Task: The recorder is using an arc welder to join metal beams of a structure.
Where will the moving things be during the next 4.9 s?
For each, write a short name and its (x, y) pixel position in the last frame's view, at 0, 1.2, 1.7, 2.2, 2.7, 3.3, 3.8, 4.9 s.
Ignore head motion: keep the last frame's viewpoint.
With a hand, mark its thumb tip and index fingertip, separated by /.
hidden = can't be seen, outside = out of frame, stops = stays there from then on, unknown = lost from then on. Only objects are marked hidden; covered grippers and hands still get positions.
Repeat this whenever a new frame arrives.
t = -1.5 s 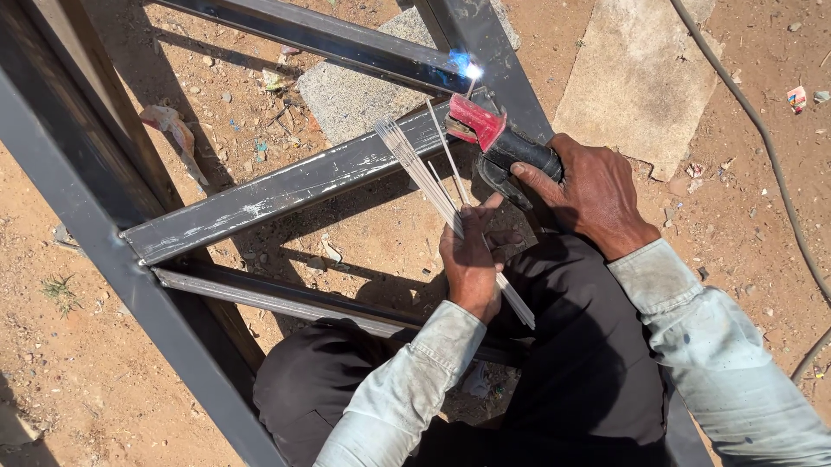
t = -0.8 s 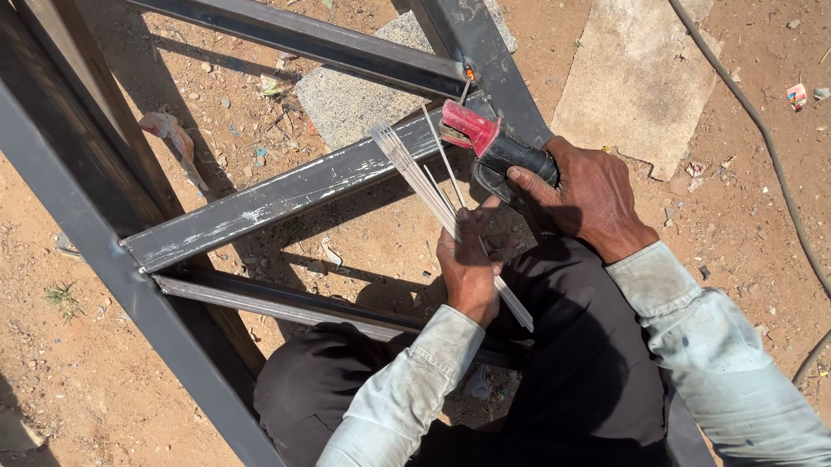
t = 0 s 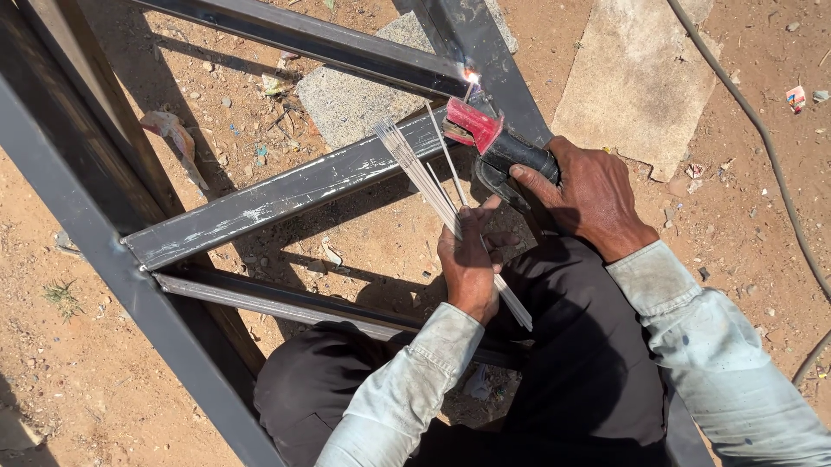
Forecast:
red and black electrode holder: (506, 152) (509, 152) (583, 125) (639, 128) (682, 116) (484, 127) (486, 195) (600, 189)
bundle of welding rods: (451, 221) (453, 221) (439, 210) (358, 193) (322, 301) (392, 461) (400, 427) (515, 303)
left hand: (461, 205)/(483, 214) (465, 207)/(487, 212) (466, 207)/(486, 209) (381, 194)/(409, 210) (364, 296)/(389, 268) (421, 452)/(440, 420) (419, 425)/(431, 394) (540, 297)/(554, 271)
right hand: (514, 175)/(552, 169) (519, 176)/(558, 171) (592, 135)/(578, 168) (658, 134)/(616, 153) (735, 106)/(660, 141) (493, 146)/(487, 179) (495, 188)/(498, 220) (611, 227)/(610, 187)

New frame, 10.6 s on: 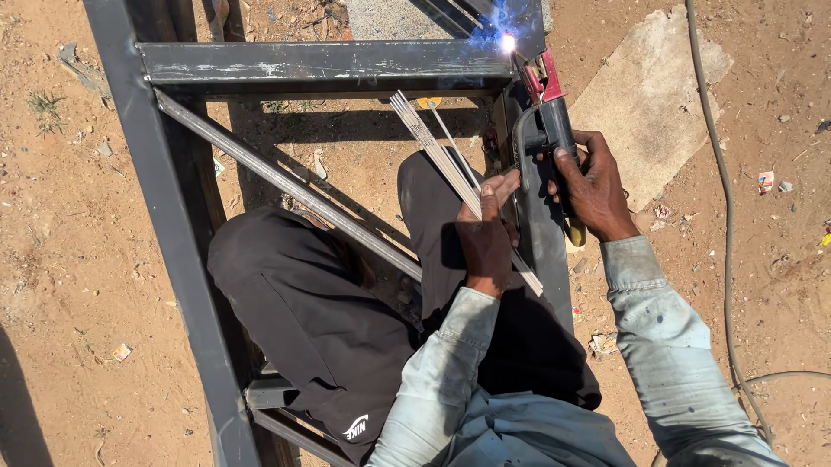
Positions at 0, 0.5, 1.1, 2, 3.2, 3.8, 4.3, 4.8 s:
bundle of welding rods: (465, 192) (465, 191) (466, 192) (478, 188) stops
left hand: (484, 185)/(502, 180) (486, 184)/(503, 179) (487, 185)/(503, 178) (497, 185)/(518, 182) stops
right hand: (558, 149)/(563, 138) (557, 148)/(564, 146) (558, 148)/(563, 146) (568, 163)/(584, 142) (567, 157)/(579, 138) stops

